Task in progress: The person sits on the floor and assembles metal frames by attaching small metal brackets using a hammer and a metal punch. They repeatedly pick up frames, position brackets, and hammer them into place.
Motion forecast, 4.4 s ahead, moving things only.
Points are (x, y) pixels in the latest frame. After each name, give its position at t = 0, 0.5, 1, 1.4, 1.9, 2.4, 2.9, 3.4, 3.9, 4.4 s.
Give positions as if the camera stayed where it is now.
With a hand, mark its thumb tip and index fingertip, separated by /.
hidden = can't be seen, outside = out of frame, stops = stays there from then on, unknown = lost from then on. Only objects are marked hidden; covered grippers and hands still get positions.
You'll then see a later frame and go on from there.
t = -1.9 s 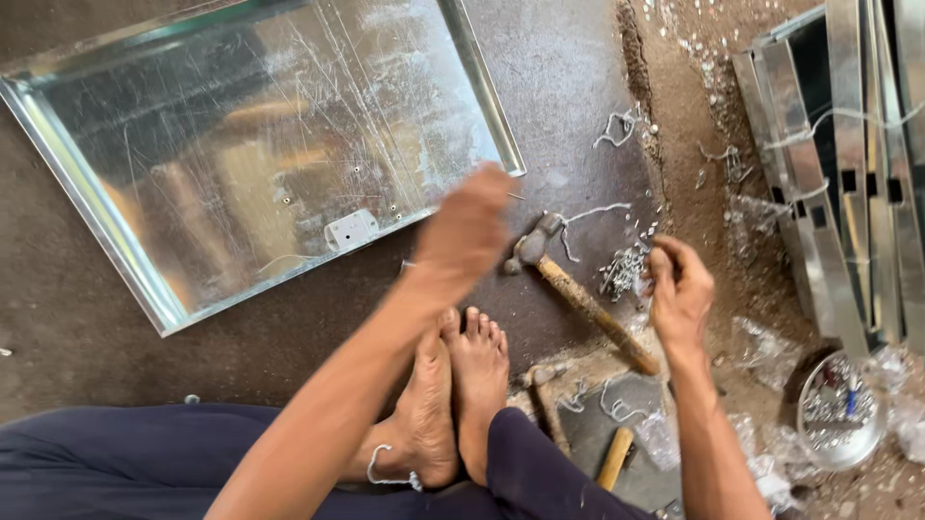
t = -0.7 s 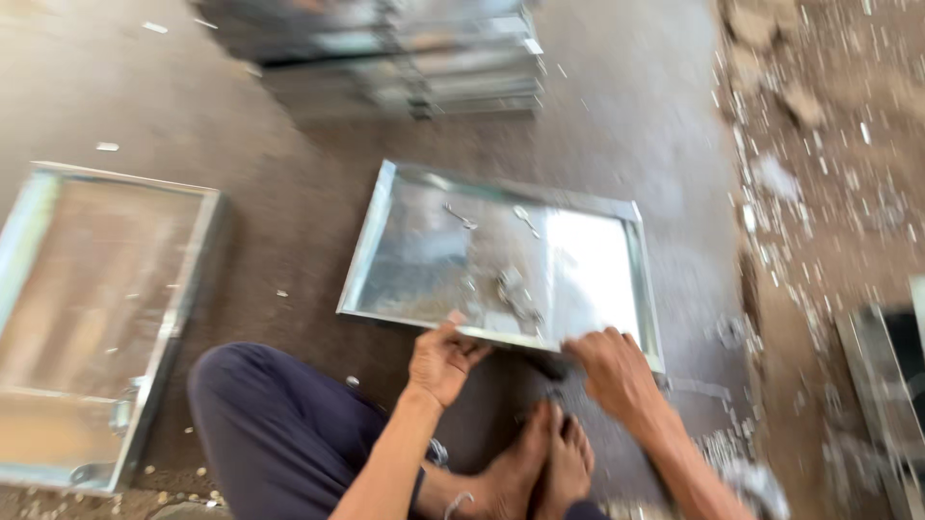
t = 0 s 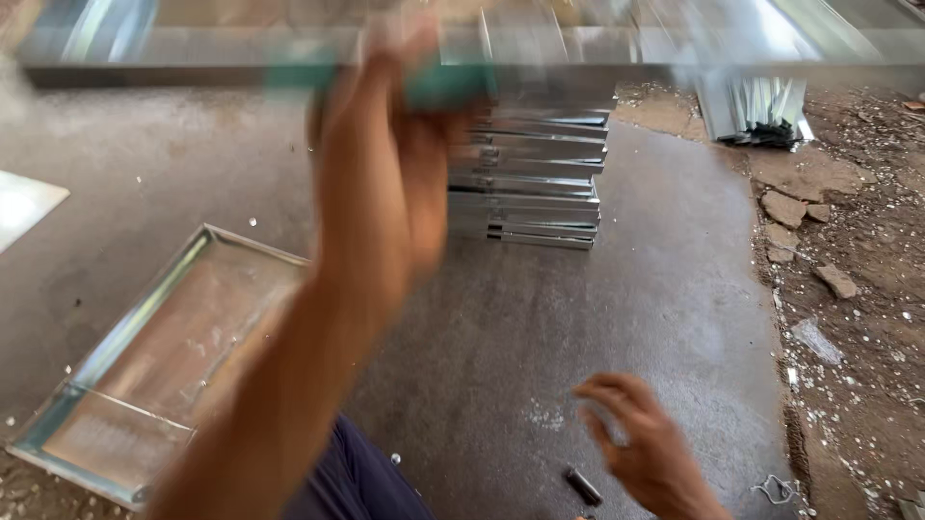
shiny sheet-metal tray with lock fitted: (462, 36) outside hidden hidden hidden hidden hidden hidden hidden hidden
shiny sheet-metal tray with seam: (173, 361) (173, 361) (173, 361) (162, 335) (244, 336) (548, 324) (582, 323) (582, 323) (578, 312) (575, 413)
wooden-handled ball-peen hammer: outside outside outside outside outside outside outside outside outside (626, 380)
short dark metal punch: (582, 485) (568, 470) (580, 481) (590, 491) (606, 506) (651, 440) outside stops
curved metal strap handle: hidden hidden hidden hidden (173, 387) (173, 387) (548, 284) outside stops
left hand: (399, 86)/(412, 106) outside (402, 27)/(414, 67) (234, 396)/(196, 385) (212, 414)/(212, 399) (482, 407)/(494, 380) (547, 291)/(532, 279) (550, 460)/(559, 421) (580, 289)/(566, 268) (554, 378)/(554, 312)
right hand: (595, 426)/(588, 404) (558, 474)/(566, 451) (576, 476)/(570, 465) (586, 492)/(583, 480) (579, 490)/(578, 473) (636, 423)/(635, 429) outside outside outside (643, 426)/(645, 414)

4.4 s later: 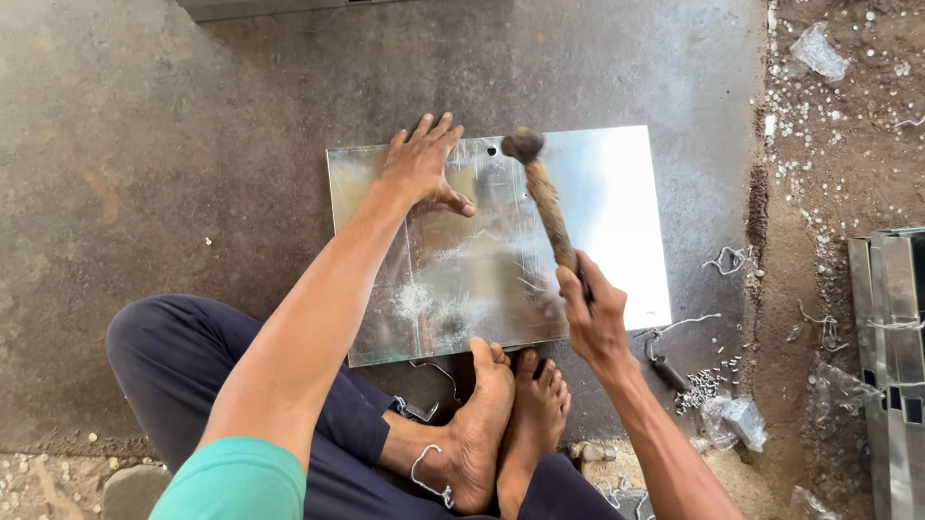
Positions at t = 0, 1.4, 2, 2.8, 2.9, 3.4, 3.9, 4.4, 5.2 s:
shiny sheet-metal tray with seam: (499, 246) (494, 143) (432, 174) (432, 174) (432, 174) (432, 174) (432, 174) (432, 174) (429, 152)
wooden-handled ball-peen hammer: (549, 214) (629, 429) stops
small flat metal lock: hidden hidden (723, 460) (630, 462) (638, 456) (616, 451) (520, 387) outside (419, 373)
pair of small keys on string: hidden hidden hidden hidden hidden (627, 479) (523, 472) outside (452, 355)
small clear plastic wrapper: (739, 422) (739, 422) (739, 451) outside outside stops
left hand: (465, 221)/(456, 128) (461, 253)/(467, 236) (688, 466)/(674, 405) (656, 492)/(667, 458) (660, 487)/(663, 448) (622, 457)/(642, 407) (558, 418)/(561, 387) outside (429, 294)/(417, 258)
right hand: (567, 273)/(571, 252) (660, 493)/(673, 484) (738, 476)/(733, 475) (743, 513)/(747, 492) (690, 507)/(690, 484) (659, 510)/(656, 495) (548, 466)/(536, 464) outside (469, 347)/(478, 327)

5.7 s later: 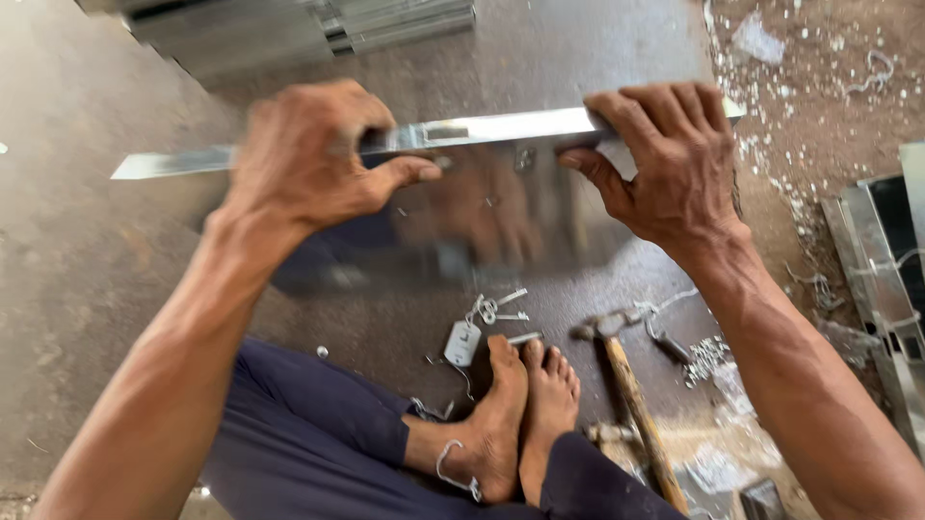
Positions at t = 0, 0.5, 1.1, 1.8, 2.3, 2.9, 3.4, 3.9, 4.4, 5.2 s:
shiny sheet-metal tray with seam: (448, 195) (456, 252) (458, 155) (434, 196) (434, 196) (453, 159) (458, 149) (446, 185) stops
small flat metal lock: (462, 344) (462, 344) (462, 344) hidden hidden (498, 324) (508, 328) (497, 315) (513, 309) (535, 300)
pair of small keys on string: (496, 308) (496, 308) (496, 308) (479, 346) (491, 344) (529, 333) (529, 351) (520, 343) (569, 331) (632, 317)
curved metal strap handle: (452, 370) (452, 370) (452, 370) (450, 409) (443, 394) stops
left hand: (434, 184)/(383, 149) (486, 185)/(419, 175) (505, 191)/(413, 157) (471, 375)/(467, 358) (468, 341)/(448, 322) (448, 143)/(406, 68) (483, 138)/(439, 107) (458, 298)/(476, 271) (544, 408)/(553, 390) (498, 326)/(513, 322)
right hand: (572, 161)/(603, 112) (595, 123)/(616, 162) (723, 119)/(719, 155) (500, 341)/(489, 322) (510, 348)/(511, 343) (538, 337)/(530, 333) (530, 352)/(523, 348) (524, 355)/(525, 352) outside (646, 334)/(644, 312)

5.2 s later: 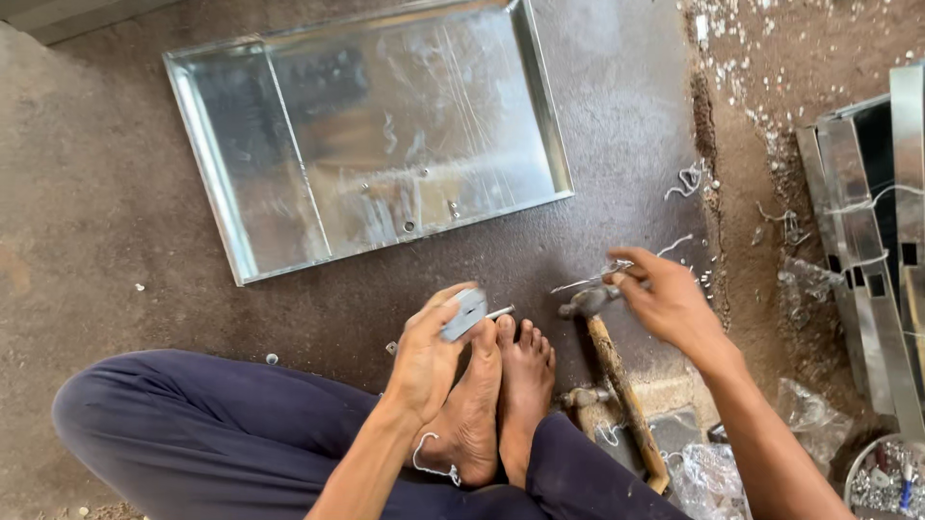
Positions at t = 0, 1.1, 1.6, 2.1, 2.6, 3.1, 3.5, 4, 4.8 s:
shiny sheet-metal tray with seam: (369, 137) (369, 137) (369, 137) (369, 137) (369, 137) (368, 148) (384, 114) (329, 42) (363, 146)
small flat metal lock: (464, 313) (560, 326) (528, 324) (401, 216) (409, 229) (409, 233) (344, 146) (381, 186) (423, 230)
pair of small keys on string: (600, 277) (594, 317) (560, 314) (557, 261) (580, 257) stops
left hand: (450, 305)/(468, 296) (557, 346)/(555, 296) (530, 311)/(541, 305) (420, 228)/(395, 191) (411, 259)/(407, 210) (416, 267)/(405, 213) (386, 195)/(369, 141) (337, 104)/(322, 54) (431, 262)/(430, 210)
right hand: (618, 284)/(614, 258) (611, 340)/(602, 320) (577, 345)/(569, 329) (582, 281)/(579, 266) (508, 293)/(507, 281) (469, 261)/(462, 228) (479, 137)/(474, 118) (480, 28)/outside (733, 279)/(741, 273)

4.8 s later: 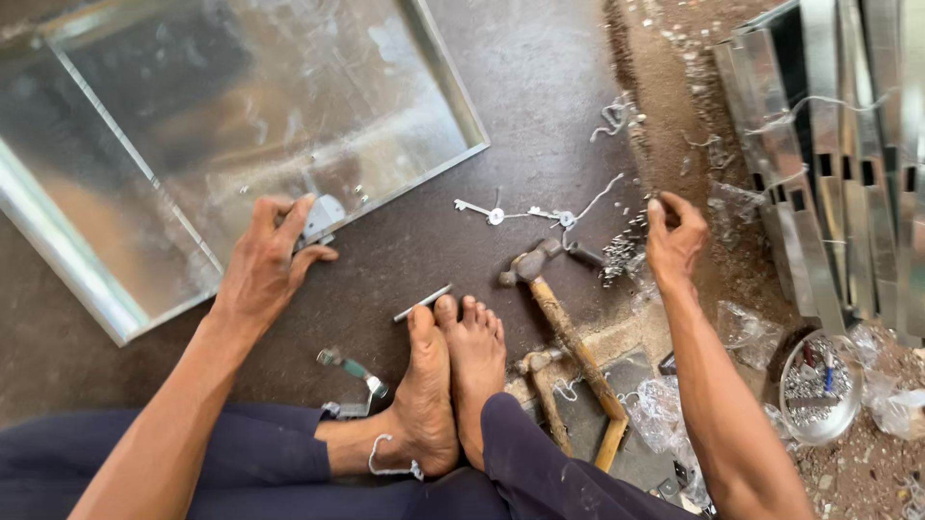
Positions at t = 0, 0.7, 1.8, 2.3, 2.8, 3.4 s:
shiny sheet-metal tray with seam: (217, 130) (225, 134) (251, 140) (264, 145) stops
wooden-handled ball-peen hammer: (567, 332) (567, 332) (567, 332) (567, 332) (469, 271) (433, 229)
small flat metal lock: (321, 218) (273, 190) (314, 207) (317, 207) stops
left hand: (339, 251)/(323, 193) (296, 251)/(268, 182) (326, 242)/(309, 187) (337, 241)/(310, 194) (316, 210)/(306, 201) (310, 208)/(301, 207)
right hand: (661, 208)/(668, 200) (337, 229)/(336, 215) (442, 150)/(459, 145) (545, 333)/(579, 307) (503, 323)/(505, 304) (446, 278)/(459, 288)

